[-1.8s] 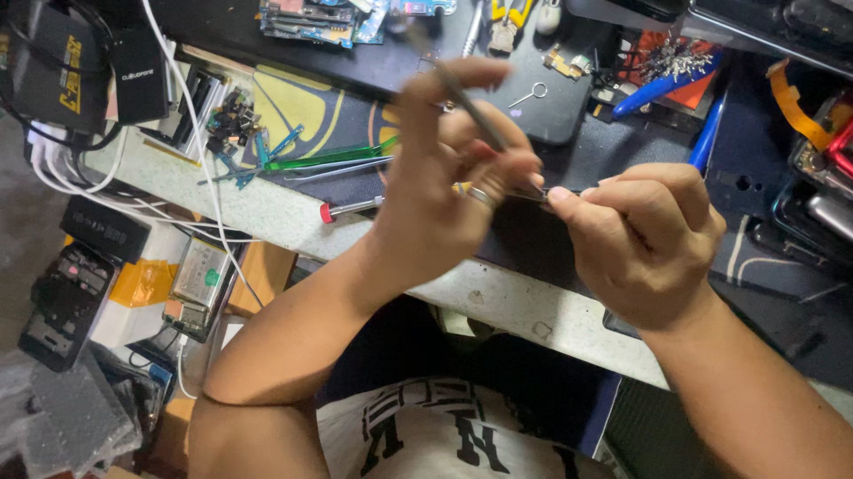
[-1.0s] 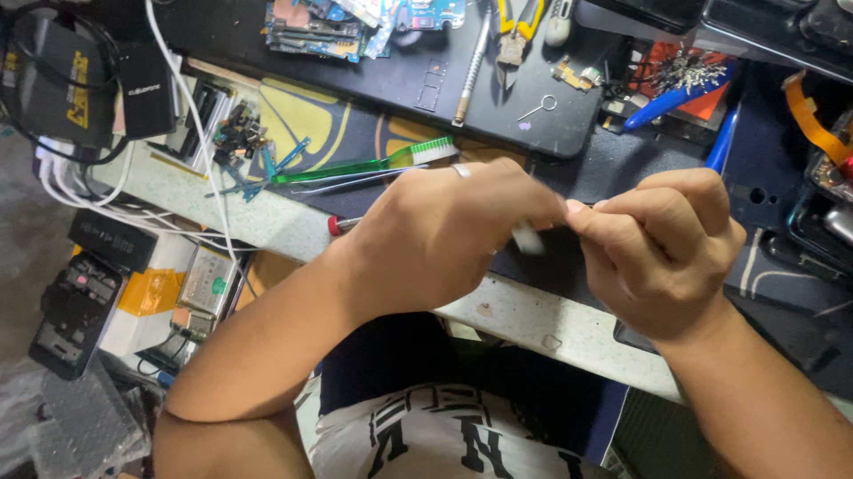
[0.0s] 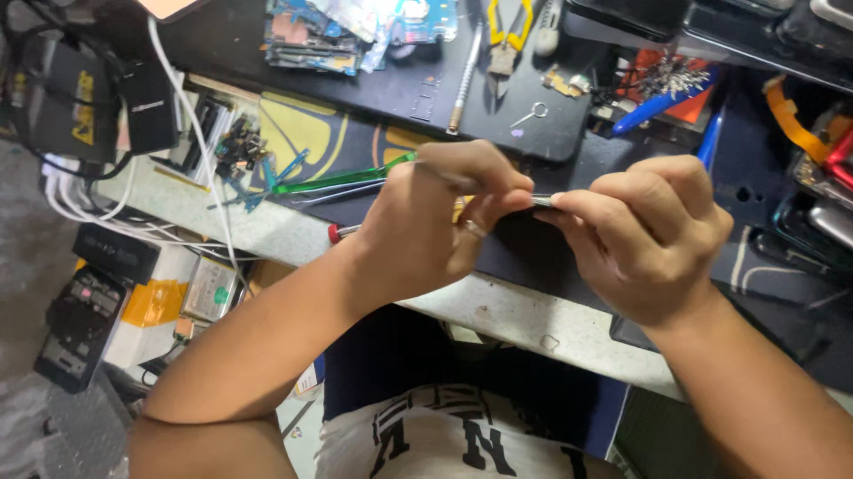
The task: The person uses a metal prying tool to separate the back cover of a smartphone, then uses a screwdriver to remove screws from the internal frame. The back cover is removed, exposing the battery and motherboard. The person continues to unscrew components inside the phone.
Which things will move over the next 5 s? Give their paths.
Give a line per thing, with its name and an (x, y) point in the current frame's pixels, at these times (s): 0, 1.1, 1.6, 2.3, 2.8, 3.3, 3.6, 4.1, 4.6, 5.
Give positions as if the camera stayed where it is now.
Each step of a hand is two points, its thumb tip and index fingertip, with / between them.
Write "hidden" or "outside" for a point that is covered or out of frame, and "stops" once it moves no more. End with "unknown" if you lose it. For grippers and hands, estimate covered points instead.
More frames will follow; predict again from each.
metal prying tool: (460, 180) (549, 125) (532, 101) (492, 151) (504, 253) (419, 129) (429, 127) (482, 127) (469, 277) (387, 181)
black smartphone without back cover: (580, 205) (579, 213) (568, 215) (571, 226) (571, 215) (584, 215) (582, 216) (580, 214) (599, 206) (604, 220)
left hand: (516, 194)/(492, 168) (560, 184)/(560, 118) (544, 162)/(543, 100) (542, 200)/(502, 155) (535, 229)/(525, 223) (483, 172)/(437, 138) (489, 172)/(450, 138) (517, 177)/(489, 130) (519, 239)/(501, 249) (441, 193)/(394, 173)
right hand: (546, 194)/(564, 199) (553, 200)/(566, 206) (551, 198)/(560, 203) (558, 215)/(558, 214) (543, 209)/(558, 208) (541, 209)/(559, 209) (536, 213)/(555, 208) (547, 205)/(555, 205) (520, 230)/(534, 194) (533, 260)/(527, 210)

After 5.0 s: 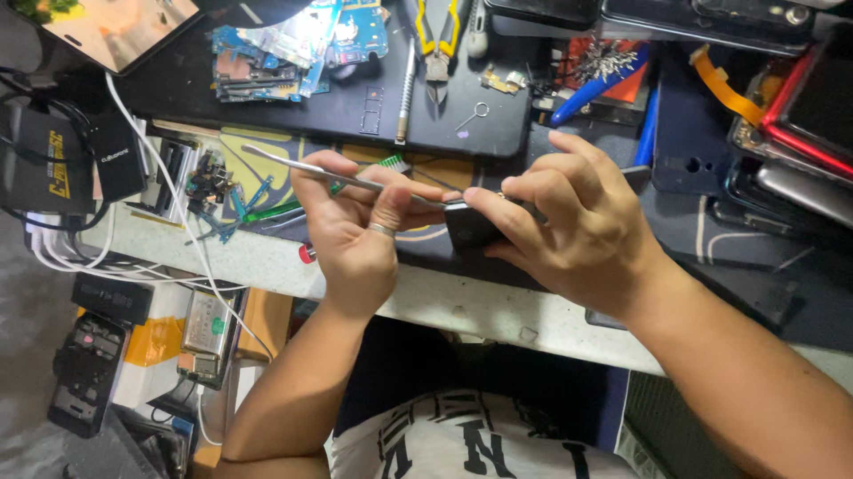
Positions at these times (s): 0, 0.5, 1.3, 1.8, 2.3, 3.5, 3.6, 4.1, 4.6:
metal prying tool: (349, 181) (390, 199) (409, 305) (407, 229) (478, 324) (399, 254) (401, 256) (407, 180) (535, 304)
black smartphone without back cover: (540, 206) (557, 255) (564, 254) (553, 248) (569, 230) (577, 236) (580, 237) (566, 244) (585, 229)
left hand: (397, 189)/(356, 174) (492, 208)/(418, 198) (498, 268)/(439, 275) (491, 239)/(431, 230) (539, 251)/(523, 278) (495, 238)/(425, 244) (499, 241)/(427, 243) (483, 209)/(419, 168) (552, 284)/(552, 303)
right hand: (488, 248)/(470, 200) (487, 279)/(563, 202) (487, 264)/(595, 213) (485, 270)/(590, 207) (483, 272)/(547, 197) (509, 240)/(598, 188) (502, 241)/(596, 185) (498, 267)/(580, 210) (532, 236)/(575, 188)

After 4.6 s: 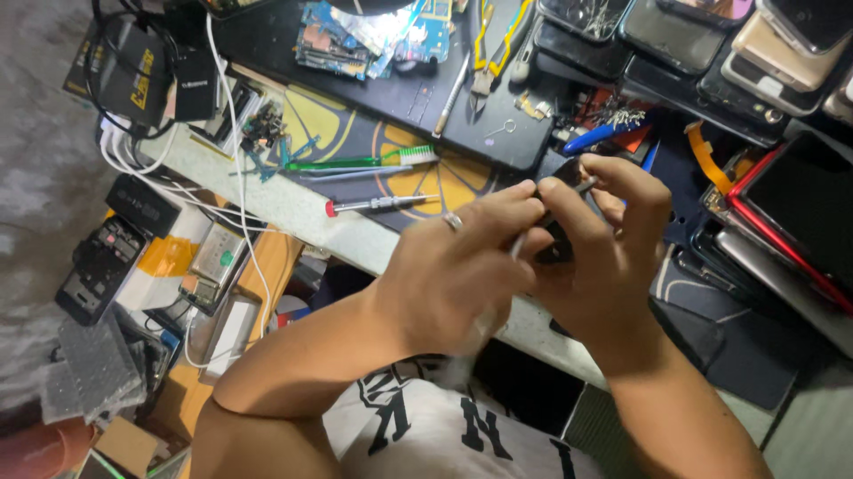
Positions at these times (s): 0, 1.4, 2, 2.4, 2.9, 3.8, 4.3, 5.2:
metal prying tool: (504, 273) (432, 265) (420, 191) (464, 208) (471, 184) (461, 191) (481, 132) (580, 255)
black smartphone without back cover: (554, 213) (555, 206) (579, 185) (572, 192) (581, 184) (575, 183) (556, 213) (594, 218)
left hand: (521, 259)/(517, 272) (509, 230)/(469, 247) (491, 200)/(433, 183) (534, 207)/(477, 199) (541, 184)/(484, 167) (551, 179)/(503, 169) (537, 145)/(489, 121) (588, 211)/(578, 231)
right hand: (511, 219)/(550, 176) (495, 230)/(542, 183) (548, 189)/(610, 162) (591, 163)/(639, 142) (604, 152)/(633, 132) (651, 135)/(631, 128) (614, 150)/(627, 141) (602, 154)/(614, 150)

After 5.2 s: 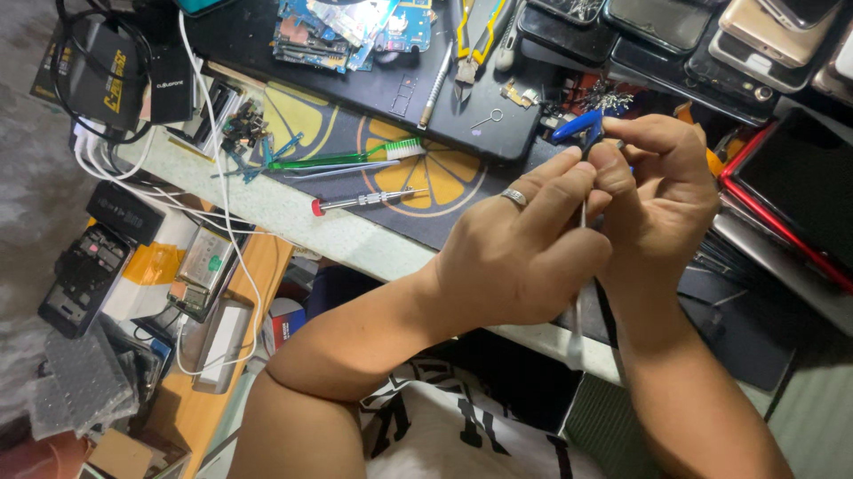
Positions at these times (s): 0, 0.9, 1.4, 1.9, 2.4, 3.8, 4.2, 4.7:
metal prying tool: (581, 253) (436, 91) (436, 93) (435, 96) (431, 98) (457, 162) (460, 136) (460, 140)
black smartphone without back cover: (594, 213) (517, 186) (519, 192) (515, 200) (514, 188) (577, 167) stops
left hand: (588, 207)/(578, 228) (478, 94)/(440, 79) (485, 98)/(443, 80) (483, 101)/(440, 83) (485, 104)/(440, 85) (522, 167)/(470, 158) (507, 141)/(462, 126) (529, 155)/(477, 134)
right hand: (601, 144)/(613, 139) (584, 145)/(586, 110) (586, 146)/(576, 121) (584, 151)/(577, 123) (583, 149)/(569, 127) (627, 139)/(653, 133) (624, 149)/(653, 131) (623, 146)/(649, 137)

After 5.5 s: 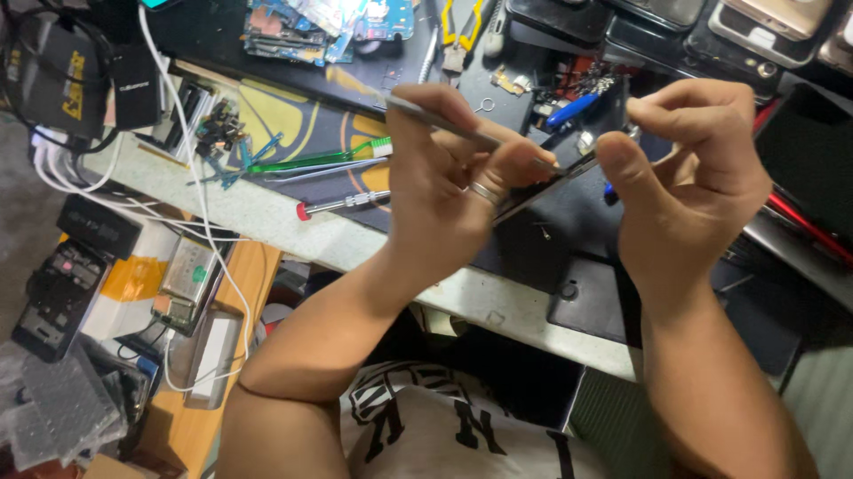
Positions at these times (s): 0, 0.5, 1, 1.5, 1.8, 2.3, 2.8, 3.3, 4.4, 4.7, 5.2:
metal prying tool: (469, 134) (517, 235) (458, 118) (513, 238) (450, 185) (510, 244) (441, 212) (411, 189) (457, 220) (498, 275) (433, 213)
black smartphone without back cover: (565, 168) (574, 155) (565, 161) (583, 153) (582, 150) (577, 152) (561, 146) (568, 148) (586, 148) (586, 143) (565, 147)
left hand: (528, 150)/(471, 125) (562, 197)/(538, 186) (532, 155)/(500, 119) (560, 212)/(523, 232) (516, 180)/(473, 167) (541, 221)/(510, 239) (502, 188)/(463, 192) (479, 190)/(433, 179) (516, 208)/(488, 204) (532, 230)/(501, 251) (476, 205)/(443, 201)
right hand: (611, 152)/(639, 129) (611, 156)/(638, 133) (597, 146)/(629, 128) (588, 158)/(656, 114) (601, 132)/(662, 99) (584, 132)/(650, 98) (535, 175)/(633, 97) (550, 151)/(638, 86) (556, 159)/(651, 102) (543, 168)/(641, 89) (524, 179)/(625, 85)

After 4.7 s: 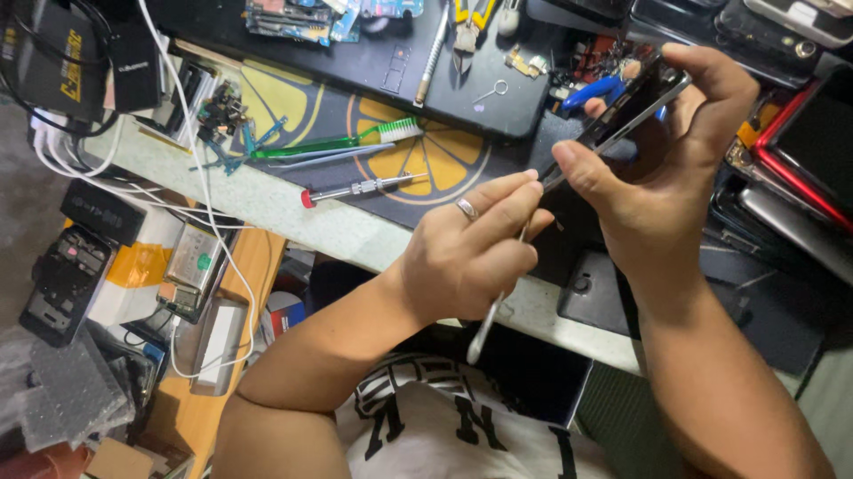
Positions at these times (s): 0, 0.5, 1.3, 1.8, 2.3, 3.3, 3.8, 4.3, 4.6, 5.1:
metal prying tool: (509, 273) (441, 207) (419, 180) (435, 201) (428, 176) (424, 137) (367, 116) (400, 120) (432, 121) (461, 251)
black smartphone without back cover: (606, 133) (585, 137) (592, 139) (593, 133) (593, 138) (535, 182) (544, 191) (546, 186) (546, 185) (542, 178)
left hand: (546, 226)/(513, 247) (487, 199)/(452, 195) (475, 188)/(431, 171) (478, 193)/(444, 177) (497, 192)/(449, 176) (460, 171)/(440, 137) (448, 155)/(396, 128) (446, 151)/(411, 110) (459, 166)/(442, 123) (465, 219)/(464, 212)
right hand: (558, 159)/(670, 73) (538, 171)/(653, 69) (542, 165)/(658, 65) (546, 170)/(661, 71) (542, 178)/(658, 71) (543, 184)/(592, 168) (527, 177)/(523, 184) (514, 185)/(519, 185) (515, 181)/(517, 183) (518, 178)/(525, 179)

